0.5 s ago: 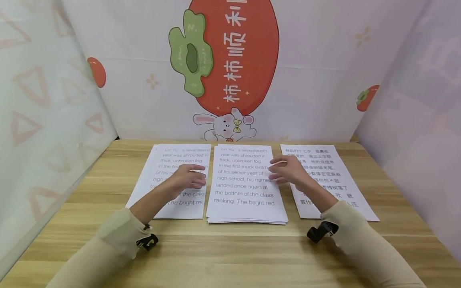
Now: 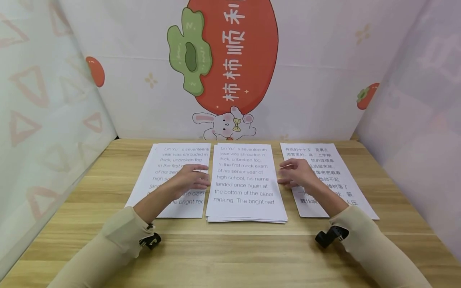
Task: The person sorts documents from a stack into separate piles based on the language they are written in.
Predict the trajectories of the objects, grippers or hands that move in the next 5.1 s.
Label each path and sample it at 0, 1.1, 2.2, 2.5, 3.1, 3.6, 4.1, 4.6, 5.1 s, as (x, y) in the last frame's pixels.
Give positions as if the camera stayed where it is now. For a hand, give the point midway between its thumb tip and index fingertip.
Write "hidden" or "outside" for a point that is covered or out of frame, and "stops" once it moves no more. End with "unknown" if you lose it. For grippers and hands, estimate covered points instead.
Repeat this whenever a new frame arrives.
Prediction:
white sheet with English text: (244, 179) (245, 179) (245, 180) (246, 180) (245, 177) (239, 174) (232, 172) (220, 172) (210, 172)
left hand: (207, 173) (209, 171) (217, 169) (217, 169) (214, 166) (207, 164) (199, 164) (187, 163) (176, 163)
right hand: (280, 170) (281, 168) (275, 168) (274, 169) (276, 166) (271, 164) (265, 163) (256, 163) (246, 164)

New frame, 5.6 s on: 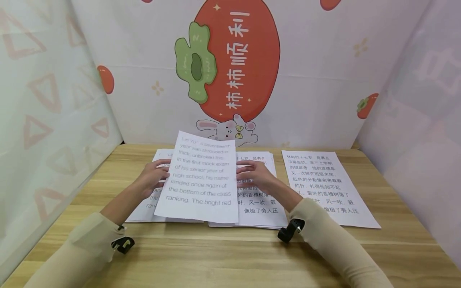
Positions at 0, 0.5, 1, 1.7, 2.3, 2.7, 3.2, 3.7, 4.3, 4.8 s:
white sheet with English text: (202, 176) (193, 177) (185, 177) (177, 181) stops
left hand: (169, 168) (160, 169) (152, 169) (145, 169) (145, 171) (144, 170) (155, 170) (189, 171) (209, 173) (211, 172)
right hand: (237, 170) (228, 171) (220, 170) (211, 172) (210, 172) (211, 172) (214, 171) (234, 170) (265, 168) (278, 171)

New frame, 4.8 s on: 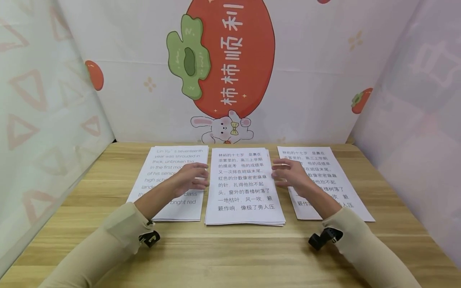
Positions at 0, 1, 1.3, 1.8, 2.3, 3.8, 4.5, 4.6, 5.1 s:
white sheet with Chinese text: (242, 183) (242, 183) (243, 183) (244, 182) (244, 179) (246, 177) (256, 175) (258, 175) (268, 179)
left hand: (206, 170) (208, 172) (208, 171) (208, 172) (209, 173) (213, 168) (220, 169) (223, 168) (233, 168)
right hand: (274, 167) (278, 166) (278, 166) (272, 171) (272, 177) (277, 171) (288, 164) (290, 163) (298, 164)

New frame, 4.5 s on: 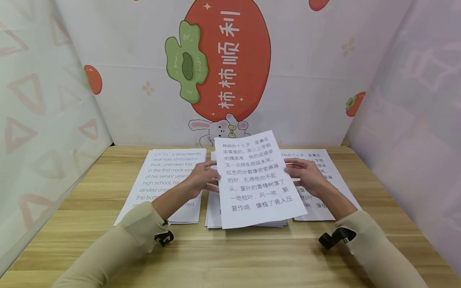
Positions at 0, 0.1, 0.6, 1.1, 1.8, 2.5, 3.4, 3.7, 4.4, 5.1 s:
white sheet with Chinese text: (254, 177) (256, 177) (266, 180) (274, 179) (291, 176) (303, 178) (315, 179) (318, 181) (317, 181) (313, 182)
left hand: (218, 170) (220, 170) (231, 170) (240, 170) (257, 168) (275, 170) (289, 172) (295, 175) (294, 175) (277, 174)
right hand: (285, 166) (287, 165) (294, 166) (305, 165) (320, 164) (331, 166) (342, 168) unknown

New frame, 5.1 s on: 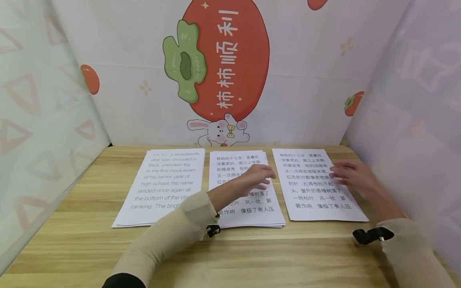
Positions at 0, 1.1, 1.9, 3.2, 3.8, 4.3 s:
left hand: (276, 175) (236, 169) (216, 174) (211, 173) stops
right hand: (334, 166) (292, 166) (278, 174) (279, 172) (276, 171) (269, 173)

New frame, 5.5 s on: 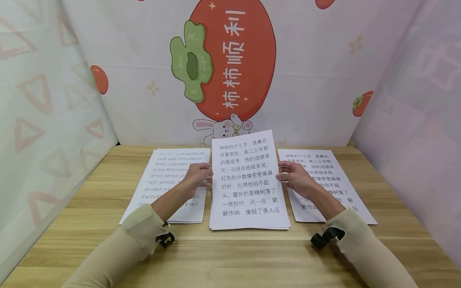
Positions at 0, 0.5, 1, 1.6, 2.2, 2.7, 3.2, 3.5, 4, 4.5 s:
white sheet with Chinese text: (246, 179) (246, 181) (245, 181) (252, 183) (263, 184) (271, 185) (280, 186) (285, 186) (294, 185) (305, 183)
left hand: (211, 169) (214, 169) (213, 168) (219, 168) (230, 167) (238, 168) (247, 170) (251, 172) (262, 173) (272, 173)
right hand: (276, 172) (275, 172) (274, 171) (281, 170) (292, 171) (299, 172) (309, 173) (312, 173) (321, 173) (334, 171)

